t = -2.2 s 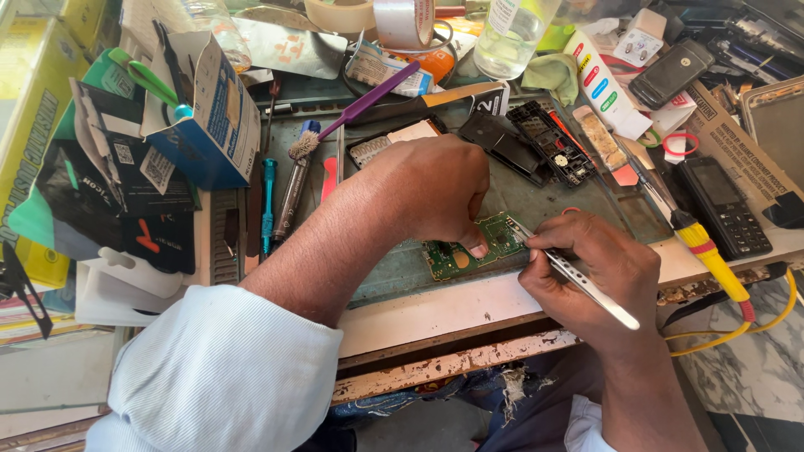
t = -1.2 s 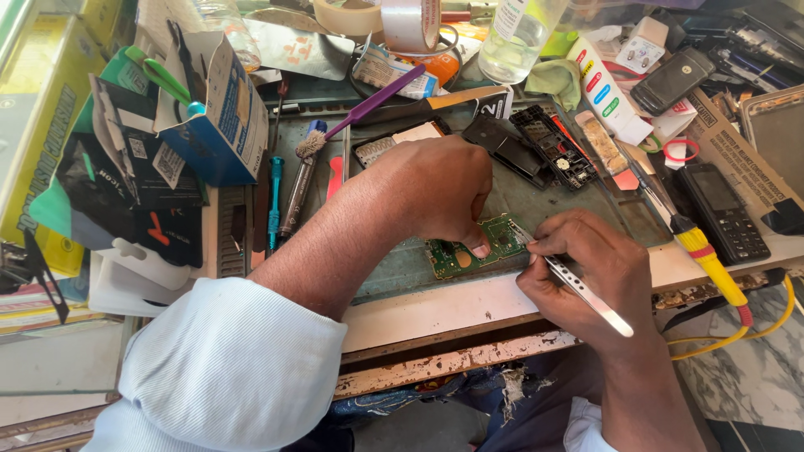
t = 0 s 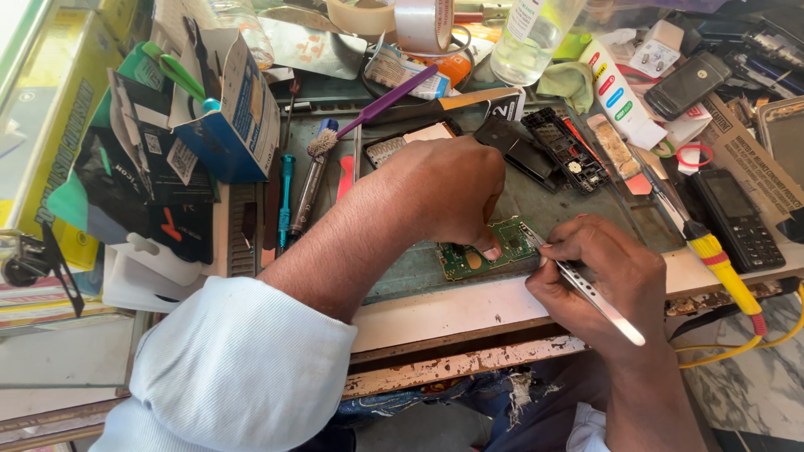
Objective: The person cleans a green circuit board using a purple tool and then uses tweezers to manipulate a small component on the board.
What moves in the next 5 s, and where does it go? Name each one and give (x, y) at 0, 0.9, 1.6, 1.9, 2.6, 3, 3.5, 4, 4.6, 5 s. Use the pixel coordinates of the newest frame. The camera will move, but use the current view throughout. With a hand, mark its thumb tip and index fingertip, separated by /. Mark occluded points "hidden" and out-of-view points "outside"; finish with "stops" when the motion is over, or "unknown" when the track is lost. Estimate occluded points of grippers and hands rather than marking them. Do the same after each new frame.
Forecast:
silver metal tweezers: (583, 286) (584, 282) (608, 276) (610, 279) (610, 280) (606, 279) (611, 285) (612, 287) (605, 278) (605, 278)
green circuit board: (487, 249) (491, 247) (522, 241) stops
left hand: (487, 263)/(471, 228) (471, 294)/(456, 224) (503, 283)/(483, 223) (505, 281)/(489, 215) (502, 284)/(487, 216) (497, 284)/(487, 217) (497, 286)/(489, 214) (496, 289)/(487, 222) (492, 288)/(477, 227) (498, 287)/(491, 214)
right hand: (541, 255)/(557, 251) (545, 253)/(559, 247) (560, 249)/(575, 240) (561, 252)/(578, 241) (563, 253)/(585, 246) (560, 252)/(580, 244) (557, 258)/(583, 251) (560, 257)/(586, 255) (554, 256)/(578, 245) (557, 252)/(577, 242)

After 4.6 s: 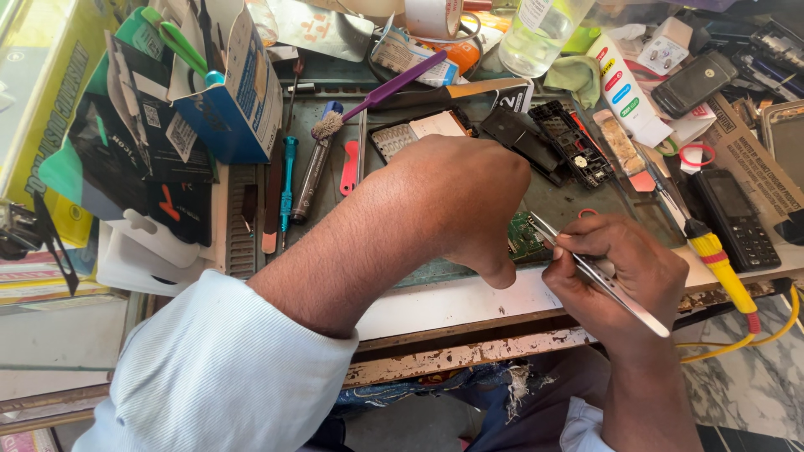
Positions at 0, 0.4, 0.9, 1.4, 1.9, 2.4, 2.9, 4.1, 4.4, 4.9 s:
left hand: (489, 281)/(475, 221) (494, 281)/(490, 208) (494, 284)/(488, 212) (492, 283)/(481, 219) (493, 283)/(485, 215) (491, 280)/(486, 213) (490, 279)/(485, 211) (489, 285)/(476, 226) stops

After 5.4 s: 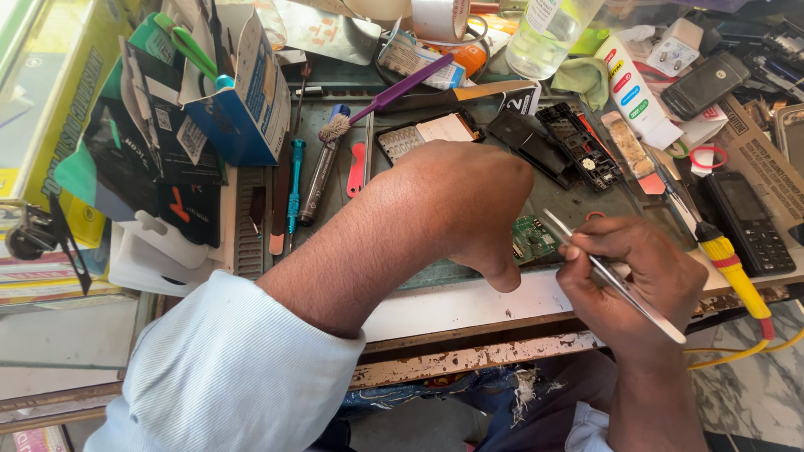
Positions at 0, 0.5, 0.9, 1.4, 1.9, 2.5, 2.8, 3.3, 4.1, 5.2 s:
silver metal tweezers: (614, 277) (607, 276) (594, 278) (600, 278) (615, 277) (606, 276) (610, 272) (633, 261) (614, 276) (611, 275)
right hand: (569, 246)/(587, 243) (564, 244)/(583, 236) (550, 252)/(570, 245) (553, 252)/(571, 241) (569, 242)/(589, 240) (556, 247)/(577, 241) (563, 246)/(582, 235) (579, 237)/(589, 229) (557, 249)/(573, 237) (555, 249)/(570, 242)

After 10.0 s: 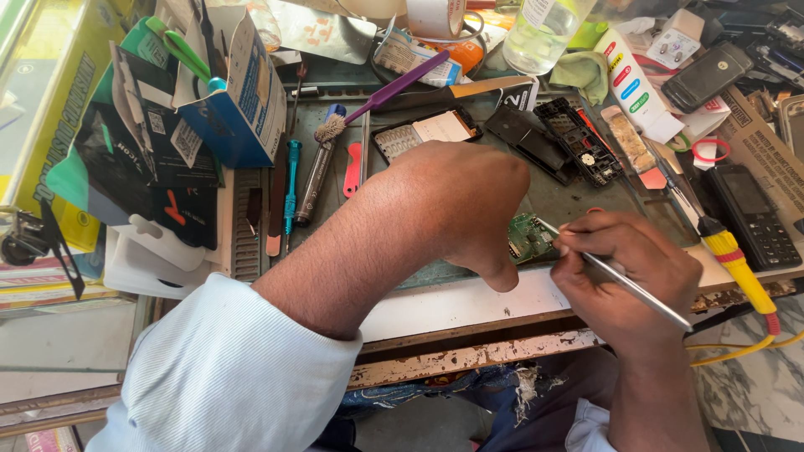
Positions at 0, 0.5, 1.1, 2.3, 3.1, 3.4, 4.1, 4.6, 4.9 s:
silver metal tweezers: (614, 274) (618, 273) (658, 304) hidden hidden (629, 379) (602, 210) (613, 261) (580, 273)
green circuit board: (518, 240) (517, 240) (505, 240) (477, 239) (475, 238) (475, 238) (474, 244) (476, 250) (465, 246)
left hand: (492, 285)/(485, 215) (494, 286)/(485, 215) (470, 275)/(463, 223) (439, 267)/(436, 224) (440, 269)/(442, 218) (440, 267)/(441, 221) (440, 273)/(441, 225) (444, 285)/(434, 239) (433, 278)/(420, 232)
right hand: (560, 244)/(577, 234) (565, 242)/(581, 233) (609, 265)/(625, 248) outside/(622, 417) (606, 447)/(602, 386) (611, 421)/(605, 356) (552, 205)/(548, 173) (547, 248)/(547, 227) (534, 261)/(536, 234)

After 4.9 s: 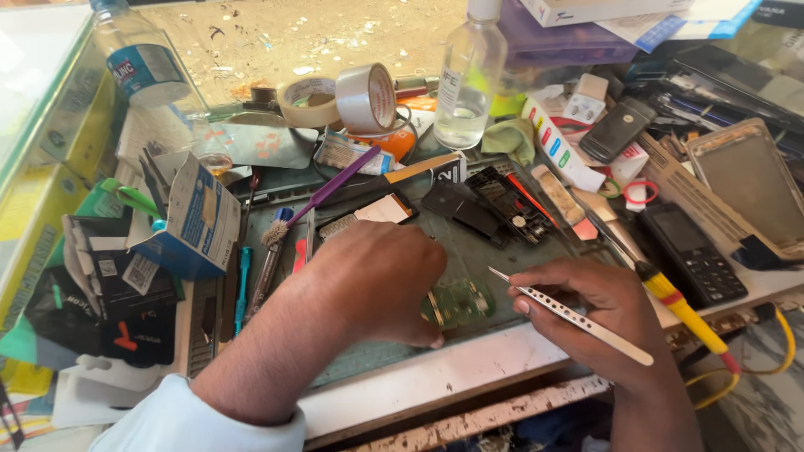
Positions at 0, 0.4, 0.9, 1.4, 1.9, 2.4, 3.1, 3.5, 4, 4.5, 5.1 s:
silver metal tweezers: (572, 316) (568, 290) (578, 298) (573, 313) (578, 308) (580, 305) stops
left hand: (421, 344)/(403, 298) (420, 336)/(414, 285) (424, 343)/(442, 289) stops
right hand: (524, 310)/(520, 283) (519, 303)/(517, 279) (526, 310)/(524, 287) (523, 322)/(518, 303) (525, 312)/(524, 304) (527, 310)/(525, 297) stops

